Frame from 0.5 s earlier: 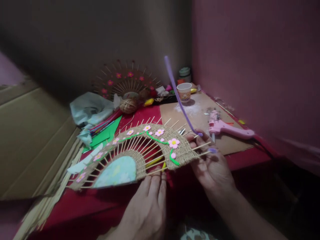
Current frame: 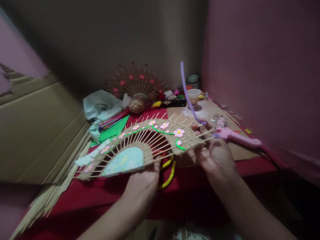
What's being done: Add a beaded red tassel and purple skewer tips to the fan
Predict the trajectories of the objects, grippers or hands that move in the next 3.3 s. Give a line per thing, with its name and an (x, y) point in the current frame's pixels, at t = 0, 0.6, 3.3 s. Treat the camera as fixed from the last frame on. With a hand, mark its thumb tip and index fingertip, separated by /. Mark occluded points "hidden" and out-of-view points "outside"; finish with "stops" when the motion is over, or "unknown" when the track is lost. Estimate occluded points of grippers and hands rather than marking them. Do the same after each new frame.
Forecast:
woven fan with pink flowers: (141, 145) (137, 144) (150, 132)
scissors with yellow and red handles: (166, 167) (168, 160) hidden
purple pipe cleaner: (186, 95) (181, 90) (183, 97)
right hand: (200, 126)/(202, 120) (196, 120)/(196, 111) (197, 126)/(198, 124)

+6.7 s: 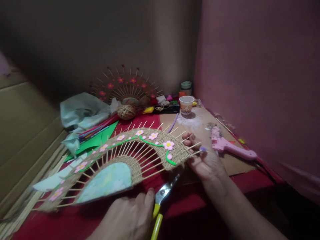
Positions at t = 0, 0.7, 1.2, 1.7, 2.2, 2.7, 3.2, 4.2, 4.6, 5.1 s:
woven fan with pink flowers: (127, 158) (121, 157) (125, 163) (124, 159) (130, 155) (136, 155) (138, 153) (129, 158) (129, 161) (128, 160)
scissors with yellow and red handles: (158, 203) (164, 206) (87, 138) (88, 135) stops
purple pipe cleaner: (174, 124) (174, 124) (174, 124) (174, 124) (174, 124) (175, 118) (167, 105) (153, 100) (157, 104) (155, 105)
left hand: (138, 211)/(153, 201) (152, 212)/(160, 196) (83, 145)/(92, 134) (91, 137)/(94, 132) (133, 120)/(136, 118) (174, 124)/(172, 124) (171, 104)/(169, 105) (153, 94)/(152, 94) (156, 101)/(155, 101) (156, 105)/(156, 104)
right hand: (187, 134)/(188, 135) (195, 133)/(191, 131) (184, 141)/(186, 137) (179, 132)/(179, 134) (180, 126)/(178, 127) (177, 129)/(176, 131) (178, 129)/(178, 130) (177, 127)/(175, 133) (177, 125)/(173, 132) (175, 126)/(173, 129)

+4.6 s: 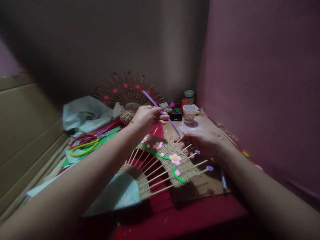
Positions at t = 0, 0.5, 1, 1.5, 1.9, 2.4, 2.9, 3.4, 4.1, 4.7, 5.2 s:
purple pipe cleaner: (162, 113) (160, 113) (165, 121) (176, 129) (177, 132) (179, 133) hidden hidden (181, 133) (181, 134) hidden
left hand: (161, 110)/(161, 109) (161, 113)/(162, 112) (165, 117)/(165, 116) (176, 129)/(177, 131) (175, 129)/(178, 132) (178, 131)/(181, 135) (182, 133)/(181, 135) (182, 136)/(180, 137) (180, 135)/(178, 136) stops
right hand: (182, 134)/(178, 142) (180, 135)/(177, 139) (178, 137)/(177, 140) (181, 136)/(177, 137) (181, 138)/(179, 134) (181, 138)/(180, 136) (182, 138)/(180, 136) (182, 137)/(181, 134) (182, 135)/(180, 133) (181, 135)/(181, 135) (180, 134)/(182, 138)

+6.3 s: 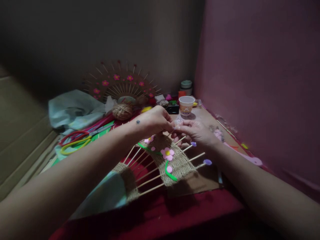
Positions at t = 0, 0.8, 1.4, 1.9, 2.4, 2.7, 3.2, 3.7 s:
woven fan with pink flowers: (122, 168) (120, 166) (122, 164) (123, 163) (124, 163) (125, 162) hidden hidden
purple pipe cleaner: hidden hidden hidden hidden (175, 121) (161, 92) (153, 93) (143, 94)
left hand: (173, 131)/(172, 132) (174, 128)/(173, 127) (175, 127)/(174, 127) (176, 127)/(175, 127) (172, 119)/(172, 123) (181, 125)/(179, 128) (175, 124)/(173, 126) (177, 119)/(177, 125)
right hand: (173, 127)/(176, 131) (172, 127)/(173, 129) (174, 125)/(168, 126) unknown

